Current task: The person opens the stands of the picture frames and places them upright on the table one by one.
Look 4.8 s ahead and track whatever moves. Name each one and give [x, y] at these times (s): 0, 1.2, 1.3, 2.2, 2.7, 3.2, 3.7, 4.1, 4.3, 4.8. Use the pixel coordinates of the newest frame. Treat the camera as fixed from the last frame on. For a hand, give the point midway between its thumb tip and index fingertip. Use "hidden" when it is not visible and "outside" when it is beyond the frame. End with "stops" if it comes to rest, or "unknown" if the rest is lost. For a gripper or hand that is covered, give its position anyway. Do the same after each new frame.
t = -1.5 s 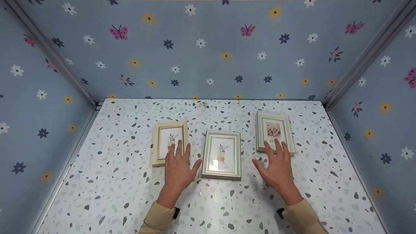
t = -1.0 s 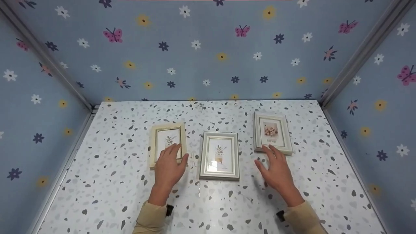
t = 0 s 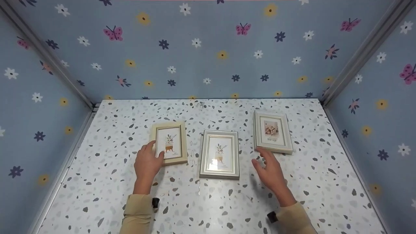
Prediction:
left hand: [154, 143] [149, 142] [149, 142] [147, 144] [148, 143] [149, 143] [148, 142] stops

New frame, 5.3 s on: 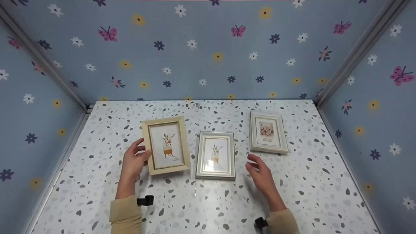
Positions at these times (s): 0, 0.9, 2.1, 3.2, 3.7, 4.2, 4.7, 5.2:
cream wooden picture frame: [166, 145] [175, 143] [190, 155] [196, 161] [196, 166] [198, 168] stops
left hand: [143, 141] [153, 140] [177, 143] [187, 145] [188, 148] [191, 149] [189, 151] [188, 154]
right hand: [243, 156] [241, 156] [230, 157] [207, 162] [202, 164] [197, 167] [198, 166] [201, 169]

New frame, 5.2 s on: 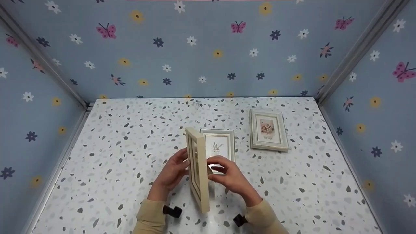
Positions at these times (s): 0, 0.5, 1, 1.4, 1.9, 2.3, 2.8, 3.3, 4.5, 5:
cream wooden picture frame: [198, 168] [197, 169] [198, 164] [197, 161] [197, 156] [196, 154] [194, 152] [187, 147] [169, 137] [167, 139]
left hand: [188, 151] [186, 153] [186, 151] [183, 150] [175, 150] [173, 149] [168, 148] [162, 145] [149, 139] [148, 139]
right hand: [201, 166] [204, 166] [204, 164] [206, 161] [212, 154] [213, 152] [211, 146] [204, 138] [185, 130] [182, 135]

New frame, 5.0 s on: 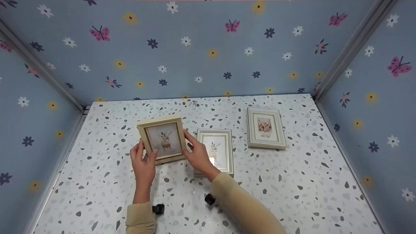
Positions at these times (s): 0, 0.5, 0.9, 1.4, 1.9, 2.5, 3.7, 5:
left hand: [145, 141] [143, 142] [142, 145] [143, 150] [157, 152] [175, 155] [193, 152] [191, 151]
right hand: [179, 136] [179, 136] [180, 137] [186, 140] [196, 138] [214, 139] [226, 144] [231, 143]

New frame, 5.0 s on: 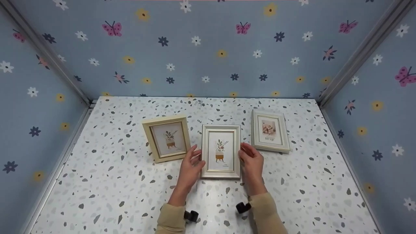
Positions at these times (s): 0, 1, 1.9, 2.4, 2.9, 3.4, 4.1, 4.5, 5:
silver picture frame with plant print: [221, 151] [223, 154] [222, 155] [221, 155] [219, 157] [222, 160] [215, 167] stops
right hand: [236, 144] [240, 147] [238, 150] [239, 150] [240, 148] [231, 149] [221, 157] [214, 161] [213, 164]

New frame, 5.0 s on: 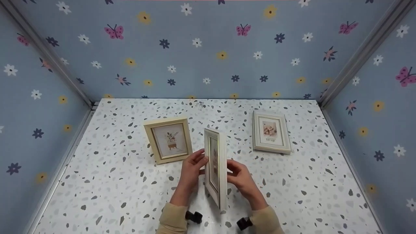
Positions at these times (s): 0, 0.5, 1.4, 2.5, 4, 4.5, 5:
silver picture frame with plant print: [215, 167] [214, 165] [219, 164] [220, 158] [225, 140] stops
left hand: [203, 150] [199, 150] [200, 151] [196, 150] [202, 137] stops
right hand: [214, 165] [220, 163] [222, 159] [240, 147] [240, 133] stops

